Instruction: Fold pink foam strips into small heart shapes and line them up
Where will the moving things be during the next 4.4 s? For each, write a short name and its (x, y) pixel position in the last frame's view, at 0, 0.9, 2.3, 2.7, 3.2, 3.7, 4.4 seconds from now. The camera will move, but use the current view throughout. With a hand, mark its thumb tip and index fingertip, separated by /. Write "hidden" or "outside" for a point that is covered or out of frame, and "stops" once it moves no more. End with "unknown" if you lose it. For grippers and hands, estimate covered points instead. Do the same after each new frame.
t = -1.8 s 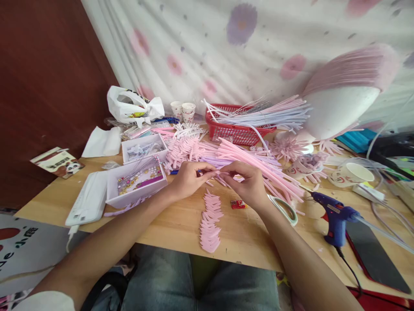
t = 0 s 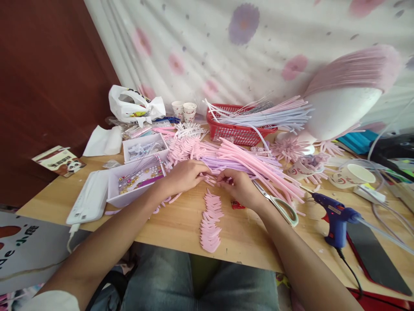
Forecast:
short pink strip: hidden (214, 172) (218, 178) (216, 184) (211, 188) (211, 190) hidden
left hand: (205, 177)/(212, 176) (209, 175)/(212, 177) (216, 178)/(218, 179) (213, 182)/(218, 184) (203, 177)/(204, 180) (205, 171)/(208, 173) (207, 171)/(209, 173)
right hand: (220, 183)/(218, 184) (218, 180)/(217, 176) (221, 181)/(221, 182) (222, 186)/(218, 187) (218, 191)/(214, 193) (224, 185)/(217, 188) (219, 192)/(215, 198)

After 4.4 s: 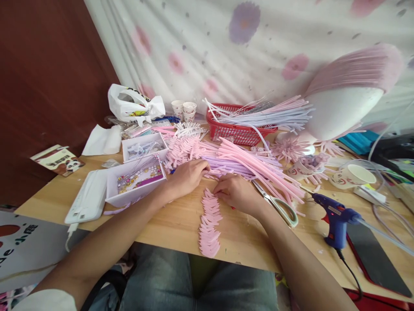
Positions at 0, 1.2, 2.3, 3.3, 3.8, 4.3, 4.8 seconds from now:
short pink strip: (209, 173) (218, 178) (211, 186) hidden hidden hidden hidden
short pink strip: hidden hidden hidden (216, 176) (217, 174) (219, 180) (218, 185)
left hand: (207, 170)/(209, 173) (216, 177)/(218, 176) (202, 173)/(207, 172) (213, 176)/(216, 178) (216, 178)/(218, 174) (215, 176)/(218, 177) (216, 182)/(218, 184)
right hand: (219, 192)/(214, 198) (222, 177)/(222, 179) (218, 186)/(214, 188) (219, 180)/(219, 178) (224, 175)/(222, 179) (222, 178)/(222, 181) (222, 185)/(219, 188)

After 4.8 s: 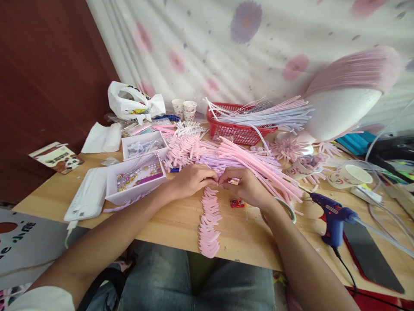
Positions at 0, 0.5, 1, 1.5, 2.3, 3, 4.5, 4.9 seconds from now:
row of folded pink strips: (210, 224) (210, 224) (210, 224) (210, 224) (208, 222) (199, 209) stops
left hand: (216, 181)/(218, 183) (204, 167)/(207, 169) (209, 171)/(205, 172) (206, 166)/(205, 169) (204, 159)/(206, 161) (216, 169)/(215, 170) (218, 175)/(219, 176) (216, 183)/(220, 185)
right hand: (222, 184)/(219, 187) (219, 183)/(214, 185) (221, 175)/(218, 178) (225, 171)/(222, 173) (197, 268)/(204, 203) (223, 184)/(230, 161) (221, 177)/(222, 179) (222, 184)/(221, 187)

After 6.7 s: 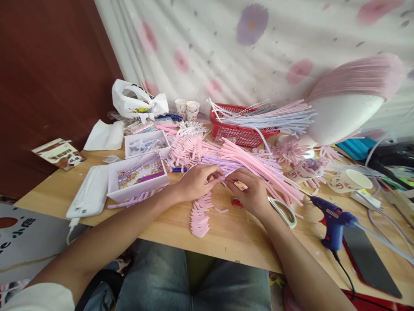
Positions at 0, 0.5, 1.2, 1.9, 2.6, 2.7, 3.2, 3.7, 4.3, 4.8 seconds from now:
short pink strip: (223, 177) (222, 181) (219, 194) (221, 211) stops
short pink strip: hidden hidden hidden hidden hidden (218, 172) (223, 178) (223, 184) (220, 203) (221, 208)
left hand: (220, 180)/(222, 178) (221, 180)/(222, 182) (221, 182)/(220, 184) (211, 171)/(211, 169) (212, 170)/(212, 173) (215, 174)/(215, 176) (221, 177)/(223, 177) (220, 182)/(222, 184) (215, 170)/(215, 173) (210, 171)/(210, 171)
right hand: (227, 180)/(226, 184) (226, 183)/(225, 186) (225, 194)/(223, 197) (223, 199)/(222, 203) (227, 179)/(225, 168) (226, 179)/(222, 173) (226, 181)/(226, 181) (227, 184)/(226, 187) (224, 203)/(224, 206) (223, 199)/(222, 203)

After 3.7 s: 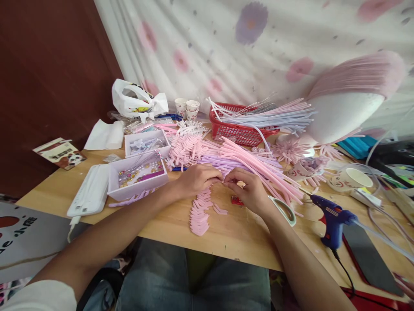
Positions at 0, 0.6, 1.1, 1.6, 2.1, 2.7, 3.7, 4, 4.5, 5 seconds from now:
short pink strip: (223, 182) (220, 202) (221, 207) stops
short pink strip: hidden hidden hidden hidden (223, 178) (226, 181) (219, 198) (219, 199) (221, 204) (221, 204)
left hand: (220, 180)/(222, 182) (215, 169)/(215, 172) (210, 170)/(210, 170) (206, 166)/(205, 169) (224, 180)/(225, 180) (224, 180)/(224, 180) (212, 165)/(214, 168) (210, 170)/(212, 169) (210, 168)/(209, 170) (223, 181)/(225, 177)
right hand: (227, 183)/(226, 186) (224, 202)/(224, 204) (223, 198)/(222, 202) (226, 186)/(223, 189) (227, 181)/(226, 179) (230, 179)/(230, 183) (225, 199)/(223, 201) (224, 200)/(221, 201) (228, 183)/(225, 185) (228, 178)/(227, 180)

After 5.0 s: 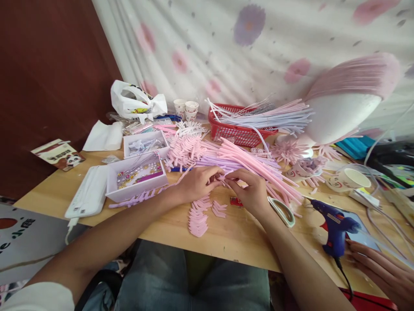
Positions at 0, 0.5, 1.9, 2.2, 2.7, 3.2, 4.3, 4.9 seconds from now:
short pink strip: (222, 177) (224, 182) (218, 198) (220, 201) stops
short pink strip: hidden hidden hidden hidden hidden (222, 175) (222, 187) (221, 191)
left hand: (222, 182)/(223, 178) (223, 181)/(225, 180) (207, 166)/(212, 167) (214, 175)/(211, 174) (212, 170)/(214, 173) (218, 176)/(222, 174) (218, 185)/(223, 187) (219, 188)/(222, 192)
right hand: (227, 179)/(225, 181) (228, 181)/(226, 183) (223, 200)/(222, 203) (229, 181)/(227, 186) (233, 171)/(228, 173) (225, 178)/(224, 179) (227, 188)/(225, 191) (222, 193)/(222, 196)

